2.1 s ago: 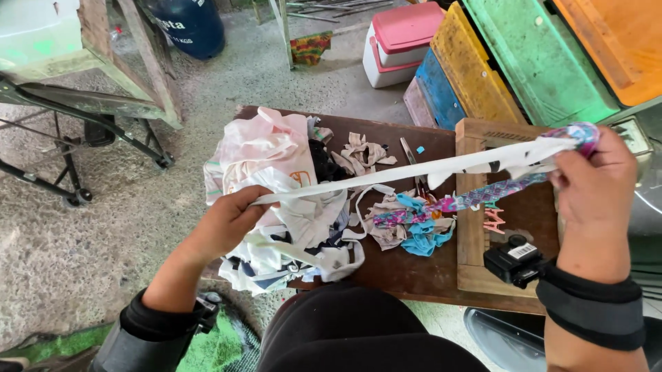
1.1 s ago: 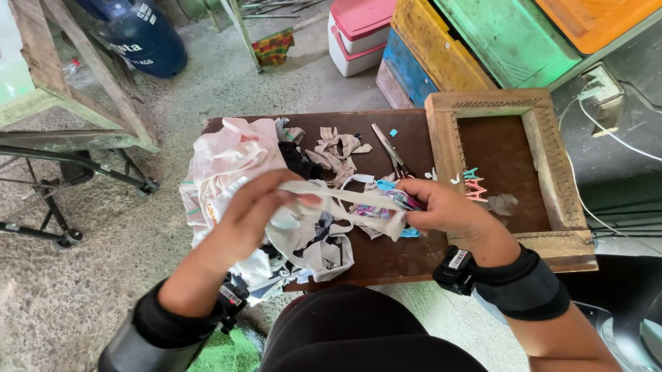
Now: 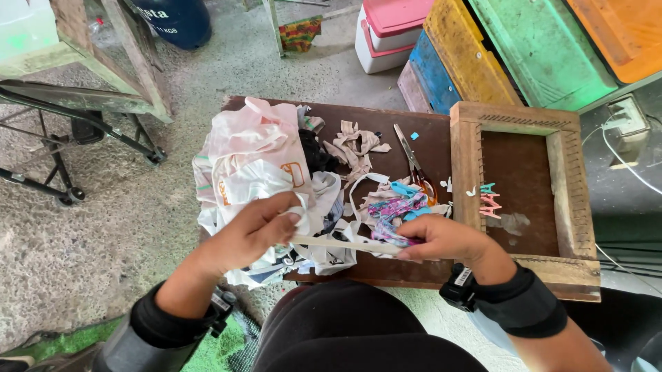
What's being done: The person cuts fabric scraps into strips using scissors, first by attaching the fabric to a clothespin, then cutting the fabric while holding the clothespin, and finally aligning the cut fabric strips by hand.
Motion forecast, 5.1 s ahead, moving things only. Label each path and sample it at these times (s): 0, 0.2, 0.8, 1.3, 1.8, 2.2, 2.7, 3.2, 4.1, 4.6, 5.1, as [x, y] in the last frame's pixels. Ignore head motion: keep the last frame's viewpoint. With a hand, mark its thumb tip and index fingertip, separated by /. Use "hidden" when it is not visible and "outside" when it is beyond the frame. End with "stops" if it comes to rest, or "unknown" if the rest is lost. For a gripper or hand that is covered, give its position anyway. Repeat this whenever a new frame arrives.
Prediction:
white fabric strip: [343, 245] [334, 228] [359, 213] [366, 222] [353, 219] [382, 209] [370, 228] [355, 231] [333, 198] [354, 204] [357, 202]
purple floral fabric strip: [391, 219] [401, 213] [393, 210] [399, 207] [393, 204] [397, 196] [395, 209] [385, 212] [383, 200] stops
left hand: [295, 218]/[293, 228] [241, 201]/[249, 198] [359, 245]/[370, 206] [330, 229]/[329, 222] [322, 253]/[323, 235] [388, 221]/[391, 193] [380, 229]/[375, 223] [357, 233]/[357, 227] [342, 180]/[345, 171] [366, 198]/[370, 193] [364, 193]/[368, 189]
right hand: [400, 257]/[401, 256] [438, 249]/[435, 248] [405, 236]/[399, 228] [427, 233]/[420, 224] [407, 226]/[400, 220] [404, 220]/[394, 214] [407, 213]/[399, 220] [392, 227]/[376, 193] [396, 192]/[385, 202] [396, 197]/[387, 183] [394, 196]/[383, 191]

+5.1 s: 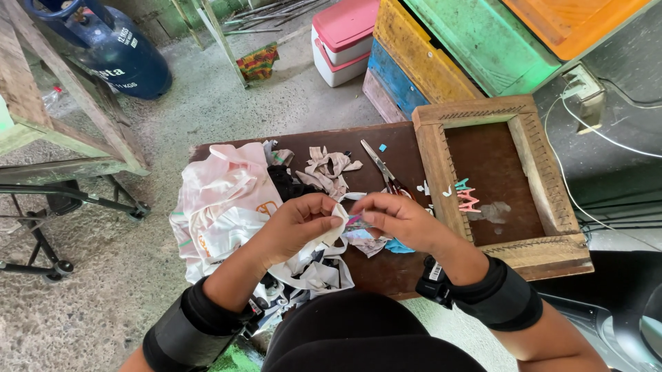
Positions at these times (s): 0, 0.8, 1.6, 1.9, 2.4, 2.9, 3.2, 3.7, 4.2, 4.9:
white fabric strip: [331, 231] [329, 229] [344, 211] [349, 208] [349, 203] [346, 209] [342, 212] [345, 209] [327, 225] [334, 224]
left hand: [336, 221]/[340, 216] [336, 217]/[340, 213] [341, 208]/[342, 197] [347, 210]/[343, 200] [340, 204]/[338, 193] [342, 204]/[344, 196] [338, 201]/[340, 195] [333, 246]/[348, 232] [332, 205]/[325, 200] [344, 194]/[337, 194]
right hand: [366, 217]/[355, 214] [361, 227]/[355, 217] [368, 199]/[362, 193] [352, 202]/[346, 193] [350, 212]/[343, 199] [356, 205]/[351, 198] [361, 207]/[361, 199] [370, 193]/[365, 198] [367, 213]/[355, 207] [354, 216]/[359, 206]

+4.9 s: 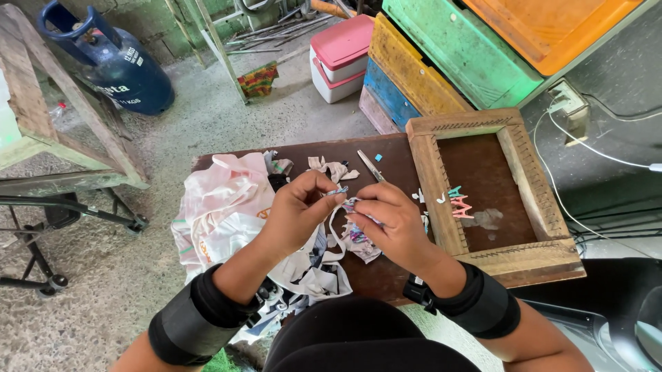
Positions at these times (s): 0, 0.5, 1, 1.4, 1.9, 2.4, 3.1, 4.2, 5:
white fabric strip: [331, 227] [328, 220] [334, 242] [337, 245] [337, 251] [334, 256] [333, 257] [328, 261] [327, 263]
purple floral fabric strip: [356, 227] [347, 223] [367, 225] [367, 220] [367, 231] [369, 227] stops
left hand: [340, 199]/[333, 199] [332, 186]/[326, 186] [344, 241]/[357, 231] [363, 241]/[371, 228] [364, 219]/[372, 213] [365, 222]/[372, 200] [359, 222]/[359, 207] [357, 208]/[361, 197] [363, 226]/[362, 207]
right hand: [350, 219]/[355, 209] [340, 229]/[345, 218] [372, 207]/[361, 206] [374, 228]/[368, 220] [361, 231]/[363, 217] [375, 217]/[372, 208] [368, 211]/[372, 214] [364, 211]/[373, 200] [375, 218]/[376, 202]

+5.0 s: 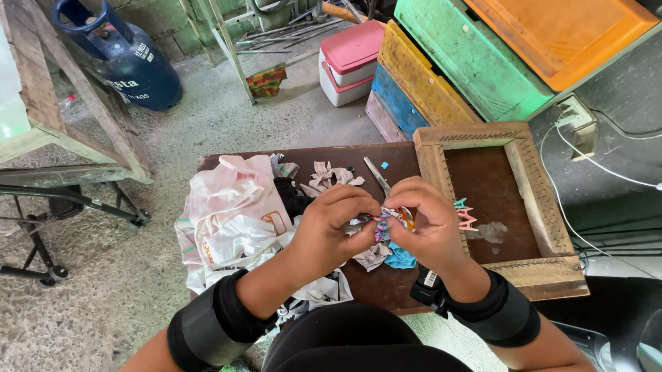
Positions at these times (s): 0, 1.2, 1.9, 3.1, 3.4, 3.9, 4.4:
purple floral fabric strip: [381, 227] [384, 229] [370, 233] [376, 225] [382, 233] [392, 236] [386, 234]
left hand: [375, 230]/[376, 211] [375, 232]/[382, 220] [365, 234]/[375, 222] [381, 240]/[386, 227] [382, 240]/[384, 229] [383, 240]/[396, 216] [377, 243]/[377, 229]
right hand: [387, 222]/[389, 206] [398, 231]/[397, 224] [384, 229]/[374, 226] [385, 227]/[386, 227] [382, 249]/[380, 237] [393, 237]/[390, 228] [381, 241]/[397, 236]

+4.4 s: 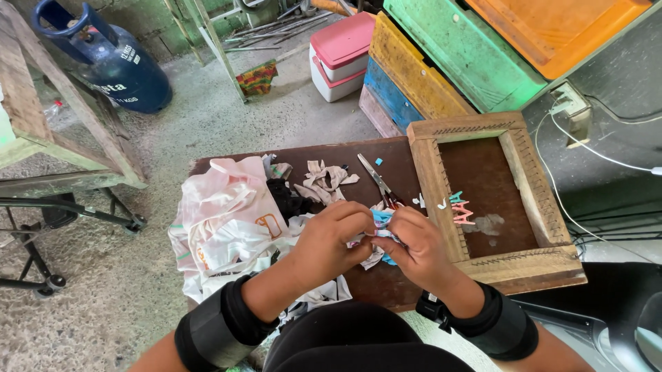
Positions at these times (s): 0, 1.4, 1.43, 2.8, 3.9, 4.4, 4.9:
white fabric strip: [337, 275] [333, 275] [333, 275] [331, 276] [330, 263] [337, 256] [336, 262]
purple floral fabric strip: [379, 236] [375, 230] [375, 230] [368, 237] [363, 235] [365, 238] [368, 240]
left hand: [369, 244]/[368, 231] [364, 239]/[368, 224] [364, 238]/[368, 224] [363, 220]/[363, 212] [351, 228]/[352, 222] [353, 232]/[353, 224] [352, 237]/[351, 231]
right hand: [374, 242]/[389, 237] [380, 239]/[380, 230] [380, 238]/[378, 230] [386, 228]/[380, 223] [389, 222]/[382, 223] [370, 237]/[373, 222] [384, 235]/[386, 226]

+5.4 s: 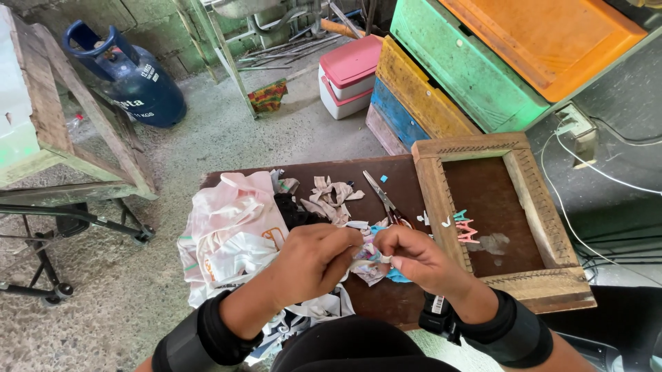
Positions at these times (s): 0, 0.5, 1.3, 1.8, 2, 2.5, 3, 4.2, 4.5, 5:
white fabric strip: [343, 274] [341, 281] [331, 266] [314, 275] [316, 280] [313, 280] [312, 282] [310, 284] [310, 289] [308, 300]
purple floral fabric strip: [370, 252] [372, 256] [381, 257] [392, 267] [388, 273] [389, 274] [378, 277] [391, 276] [391, 276] [391, 284]
left hand: [353, 254]/[357, 243] [353, 272]/[352, 256] [366, 323]/[357, 313] outside/[339, 353] outside/[332, 368] outside/[338, 357] [374, 344]/[367, 331] [382, 366]/[353, 349] outside/[340, 370] outside
right hand: [395, 261]/[390, 257] [385, 277]/[382, 267] [396, 317]/[404, 312] outside/[413, 348] outside/[438, 356] outside/[410, 354] [393, 351]/[393, 332] [399, 360]/[406, 331] outside/[449, 359] outside

